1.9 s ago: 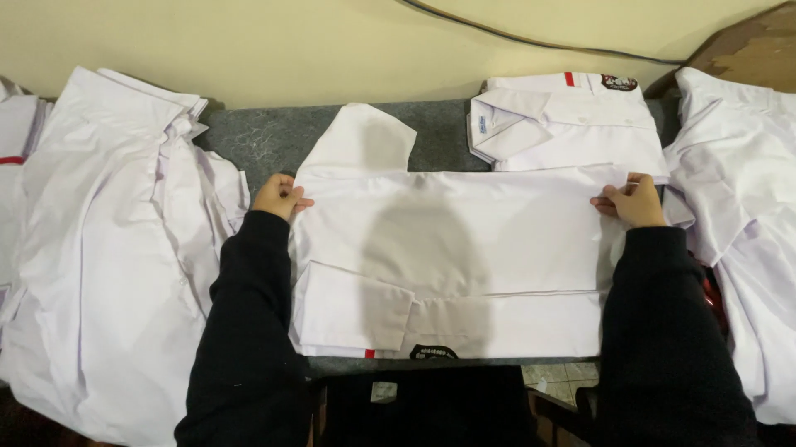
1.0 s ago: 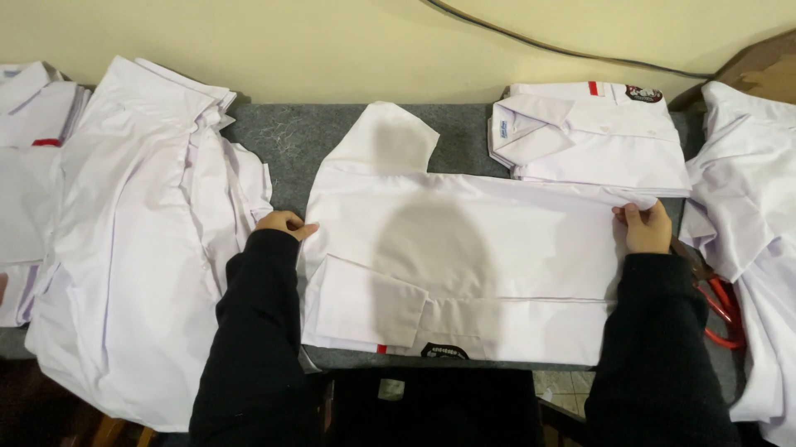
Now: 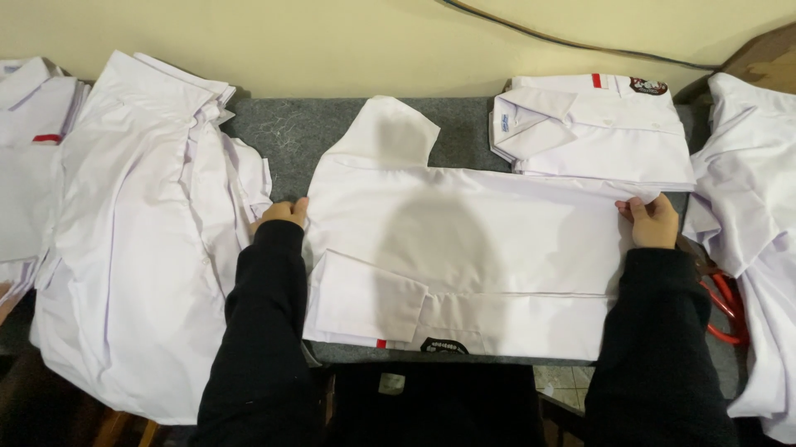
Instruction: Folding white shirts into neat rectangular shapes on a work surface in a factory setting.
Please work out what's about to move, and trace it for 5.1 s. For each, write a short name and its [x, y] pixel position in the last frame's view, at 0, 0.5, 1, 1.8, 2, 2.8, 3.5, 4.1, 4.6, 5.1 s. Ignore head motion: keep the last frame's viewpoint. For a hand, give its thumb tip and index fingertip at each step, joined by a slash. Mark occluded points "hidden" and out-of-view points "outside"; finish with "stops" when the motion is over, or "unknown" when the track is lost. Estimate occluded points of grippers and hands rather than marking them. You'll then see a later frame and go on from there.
white short-sleeved uniform shirt: [463, 256] [462, 257] [464, 256] [470, 259] [471, 259] [475, 283] [473, 283] [468, 280] stops
left hand: [303, 196]/[294, 213] [313, 205]/[300, 203] [310, 190]/[311, 187] [327, 180]/[322, 174] [330, 178]/[321, 173] [309, 250]/[303, 244] [285, 221]/[291, 209] [302, 214]/[302, 209] stops
right hand: [637, 197]/[634, 193] [638, 198]/[632, 198] [640, 196]/[633, 196] [645, 200]/[641, 193] [649, 202]/[642, 196] [672, 269]/[650, 255] [682, 245]/[665, 227] [625, 227]/[626, 223] stops

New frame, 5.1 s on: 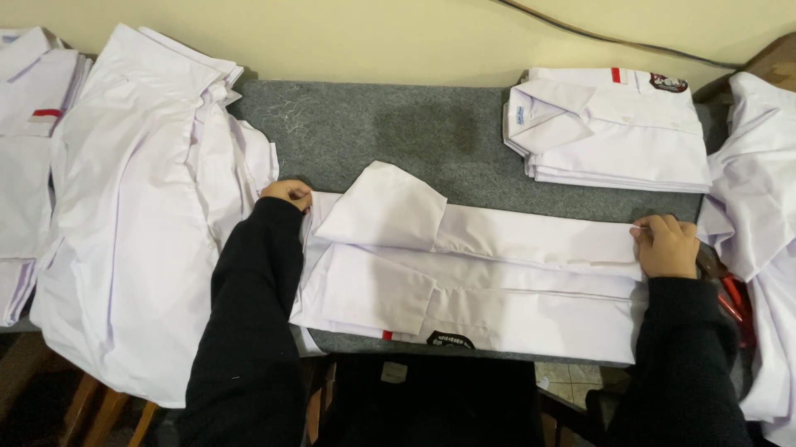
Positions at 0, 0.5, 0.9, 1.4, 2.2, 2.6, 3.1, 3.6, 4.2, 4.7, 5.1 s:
left hand: [310, 199]/[312, 199] [305, 200]/[309, 197] [358, 176]/[346, 191] [354, 201]/[348, 181] [319, 154]/[324, 154] [264, 78]/[235, 42] [327, 124]/[318, 164] [336, 264]/[350, 267] [323, 239]/[320, 275] [327, 250]/[313, 266] [328, 255]/[314, 269]
right hand: [635, 230]/[639, 225] [634, 228]/[641, 226] [633, 226]/[641, 225] [631, 224]/[638, 224] [635, 227]/[642, 225] [638, 229]/[643, 225] [635, 226]/[641, 224] [637, 228]/[642, 224] [632, 287]/[639, 269] [662, 281]/[660, 278] [662, 278]/[660, 281]

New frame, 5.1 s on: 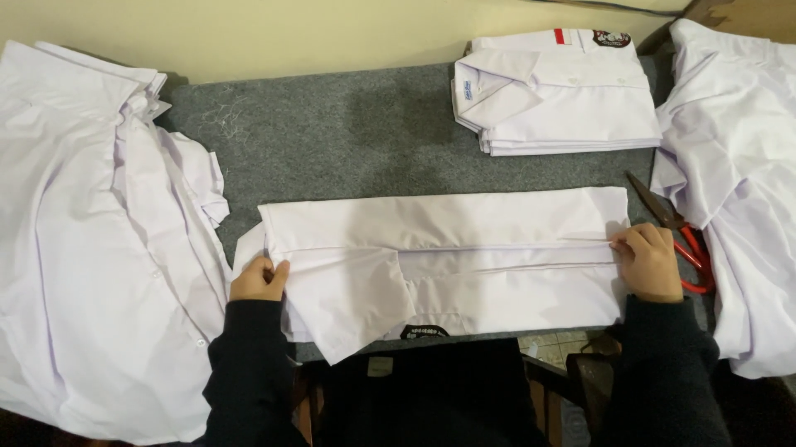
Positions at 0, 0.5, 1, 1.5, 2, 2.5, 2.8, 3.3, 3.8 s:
left hand: [285, 264]/[272, 281] [288, 262]/[269, 269] [411, 228]/[418, 205] [410, 237]/[416, 204] [411, 238]/[417, 203] [409, 239]/[416, 205] [409, 238]/[402, 201] [343, 228]/[309, 196] [292, 225]/[289, 210]
right hand: [620, 239]/[617, 242] [617, 248]/[615, 239] [413, 227]/[420, 193] [440, 226]/[457, 187] [540, 209]/[572, 181] [558, 203]/[600, 181] stops

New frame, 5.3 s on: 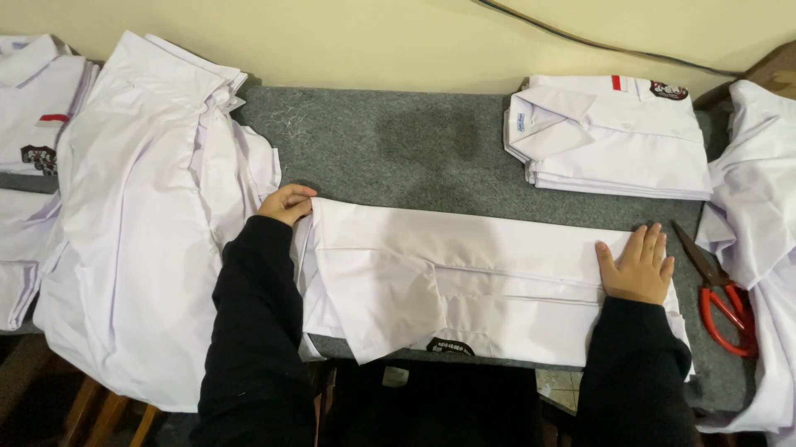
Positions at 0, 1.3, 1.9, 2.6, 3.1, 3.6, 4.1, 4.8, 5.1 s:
left hand: [310, 203]/[315, 195] [321, 217]/[312, 227] [328, 236]/[320, 251] [328, 241]/[325, 252] [330, 244]/[324, 256] [331, 243]/[325, 254] [328, 243]/[317, 247] [355, 257]/[339, 234] [357, 255]/[340, 232]

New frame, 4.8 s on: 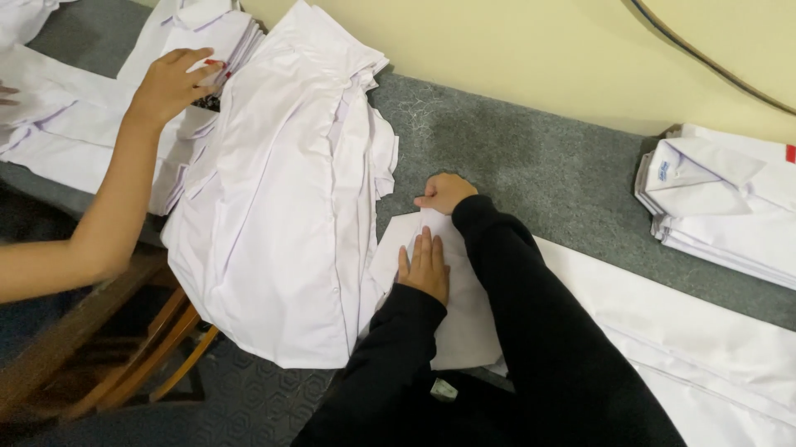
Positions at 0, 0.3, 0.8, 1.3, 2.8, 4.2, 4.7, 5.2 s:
white short-sleeved uniform shirt: [572, 332] [574, 334] [574, 328] [577, 331] [593, 344] [578, 330] [566, 327] [567, 327]
left hand: [446, 265]/[437, 239] [448, 264]/[437, 238] [448, 269]/[437, 244] [432, 281]/[431, 262] [428, 262]/[416, 242] [485, 259]/[474, 219] stops
right hand: [415, 202]/[427, 201] [417, 182]/[426, 171] [403, 253]/[419, 215] [403, 221]/[422, 206] [536, 219]/[541, 188] [737, 340]/[784, 334] [787, 341]/outside [794, 330]/outside

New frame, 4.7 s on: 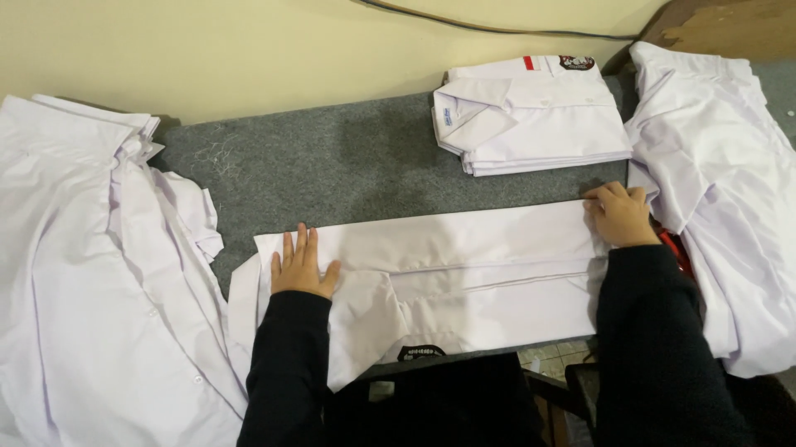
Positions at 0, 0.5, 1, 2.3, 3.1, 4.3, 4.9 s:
left hand: [336, 263]/[312, 231] [335, 262]/[310, 230] [336, 264]/[312, 233] [334, 267]/[308, 234] [320, 263]/[304, 232] [294, 262]/[295, 261] [294, 261]/[293, 265]
right hand: [588, 207]/[590, 196] [585, 197]/[597, 199] [546, 235]/[566, 204] [553, 249]/[564, 217] [559, 233]/[581, 209] [381, 246]/[387, 244] [372, 241]/[387, 246]

